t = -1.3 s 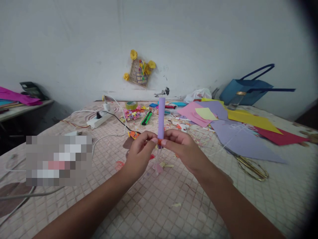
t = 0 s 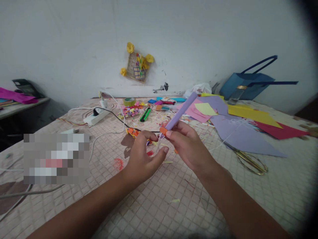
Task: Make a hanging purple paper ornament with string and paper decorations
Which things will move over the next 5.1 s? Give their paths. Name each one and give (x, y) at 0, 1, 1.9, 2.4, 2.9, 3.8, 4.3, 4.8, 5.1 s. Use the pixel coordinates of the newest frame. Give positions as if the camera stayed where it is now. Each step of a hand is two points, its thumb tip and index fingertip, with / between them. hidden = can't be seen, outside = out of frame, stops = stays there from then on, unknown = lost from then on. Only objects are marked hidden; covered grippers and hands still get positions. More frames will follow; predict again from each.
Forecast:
purple paper tube ornament with strings and paper discs: (176, 118) (176, 120) (176, 120) (176, 118) (158, 122) (173, 113) (183, 107) stops
left hand: (163, 147)/(157, 141) (156, 142)/(156, 144) (154, 141)/(154, 145) (155, 143)/(157, 140) (156, 138)/(156, 139) (159, 143)/(162, 148) (108, 116)/(107, 120) (88, 121)/(84, 127) (157, 114)/(162, 123)
right hand: (165, 132)/(165, 129) (163, 135)/(164, 130) (162, 136)/(164, 131) (163, 134)/(165, 130) (158, 144)/(155, 129) (165, 132)/(168, 117) (174, 124)/(180, 111) (172, 128)/(178, 112) (173, 125)/(182, 108)

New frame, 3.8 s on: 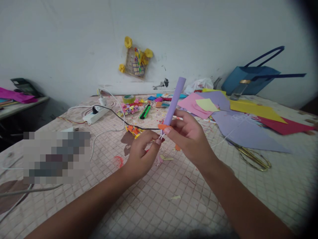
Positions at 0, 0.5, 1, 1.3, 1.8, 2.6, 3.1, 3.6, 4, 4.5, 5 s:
purple paper tube ornament with strings and paper discs: (172, 109) (183, 102) (183, 103) (184, 102) (185, 101) (180, 102) (197, 88) (197, 87) (195, 86) (194, 88) (191, 92)
left hand: (158, 140)/(162, 145) (104, 114)/(105, 117) (85, 119)/(81, 126) (155, 110)/(161, 120) (176, 138)/(171, 138) (182, 150)/(179, 151) (185, 159)/(182, 151) (180, 160)/(179, 160) (184, 163)/(184, 165) (187, 165)/(186, 170) (186, 165)/(184, 170)
right hand: (164, 129)/(167, 114) (173, 121)/(180, 106) (171, 124)/(177, 108) (172, 122)/(182, 103) (175, 120)/(185, 103) (177, 124)/(177, 106) (192, 115)/(196, 91) (191, 115)/(198, 90) (189, 116)/(193, 90) (188, 112)/(188, 102) (188, 111)/(187, 105)

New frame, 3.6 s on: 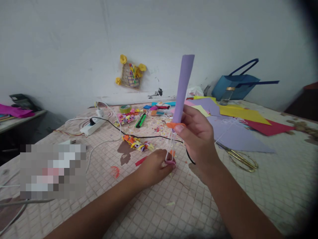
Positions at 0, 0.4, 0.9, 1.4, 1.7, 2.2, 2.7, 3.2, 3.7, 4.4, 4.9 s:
purple paper tube ornament with strings and paper discs: (180, 101) (179, 100) (179, 102) (177, 104) (179, 103) (179, 100) (177, 102) (144, 128) (139, 127) (142, 130) (139, 128)
left hand: (173, 166)/(173, 166) (177, 169)/(178, 170) (180, 171)/(180, 176) (179, 171)/(178, 176) (177, 169)/(176, 174) (175, 168)/(170, 172) (177, 170)/(173, 171) (155, 137)/(153, 130) (154, 134)/(148, 133) (155, 137)/(151, 133) (152, 135)/(149, 132)
right hand: (175, 126)/(178, 106) (172, 127)/(174, 106) (173, 123)/(173, 115) (174, 122)/(172, 117) (177, 119)/(174, 114) (178, 118)/(175, 112) (176, 120)/(174, 115) (154, 142)/(150, 141) (154, 137)/(149, 140) (154, 138)/(151, 142) (155, 140)/(149, 134)

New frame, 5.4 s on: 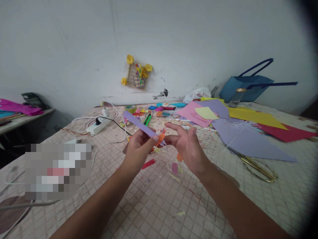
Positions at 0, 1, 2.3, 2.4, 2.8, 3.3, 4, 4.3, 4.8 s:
right hand: (192, 126)/(164, 125) (163, 143)/(162, 143) (164, 143)/(161, 142) (162, 146)/(161, 143) (165, 140)/(164, 144) (163, 146)/(163, 145) (159, 154)/(162, 145) (164, 147)/(163, 144) (165, 146)/(162, 145)

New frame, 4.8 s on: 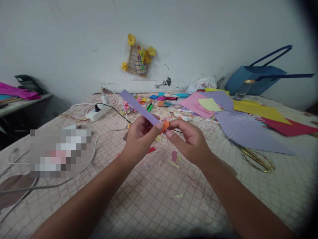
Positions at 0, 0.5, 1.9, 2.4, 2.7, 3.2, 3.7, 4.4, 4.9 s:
purple paper tube ornament with strings and paper discs: (147, 115) (142, 114) (141, 114) (141, 116) (132, 111) (132, 110) (136, 111) (141, 114) (139, 113)
left hand: (163, 125)/(159, 120) (160, 122)/(156, 118) (160, 122)/(155, 117) (162, 123)/(156, 120) (151, 115)/(147, 117) (149, 113)/(147, 114) (154, 116)/(149, 114) (160, 121)/(155, 117) (158, 120)/(153, 117)
right hand: (167, 132)/(164, 131) (182, 118)/(177, 123) (169, 134)/(166, 128) (171, 134)/(170, 137) (178, 129)/(180, 132) (209, 108)/(200, 123) (176, 121)/(176, 118) (163, 134)/(166, 120) (167, 135)/(167, 120)

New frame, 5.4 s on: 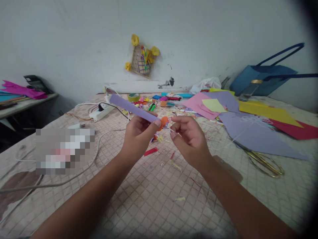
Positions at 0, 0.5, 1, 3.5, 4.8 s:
purple paper tube ornament with strings and paper discs: (141, 113) (142, 113) (143, 113) (127, 102) (144, 118)
left hand: (161, 121)/(157, 117) (161, 122)/(158, 119) (162, 121)/(160, 119) (145, 111)/(143, 107) (156, 129)/(159, 122)
right hand: (172, 136)/(172, 120) (173, 136)/(171, 121) (170, 136)/(169, 122) (233, 142)/(230, 142) (171, 136)/(174, 144)

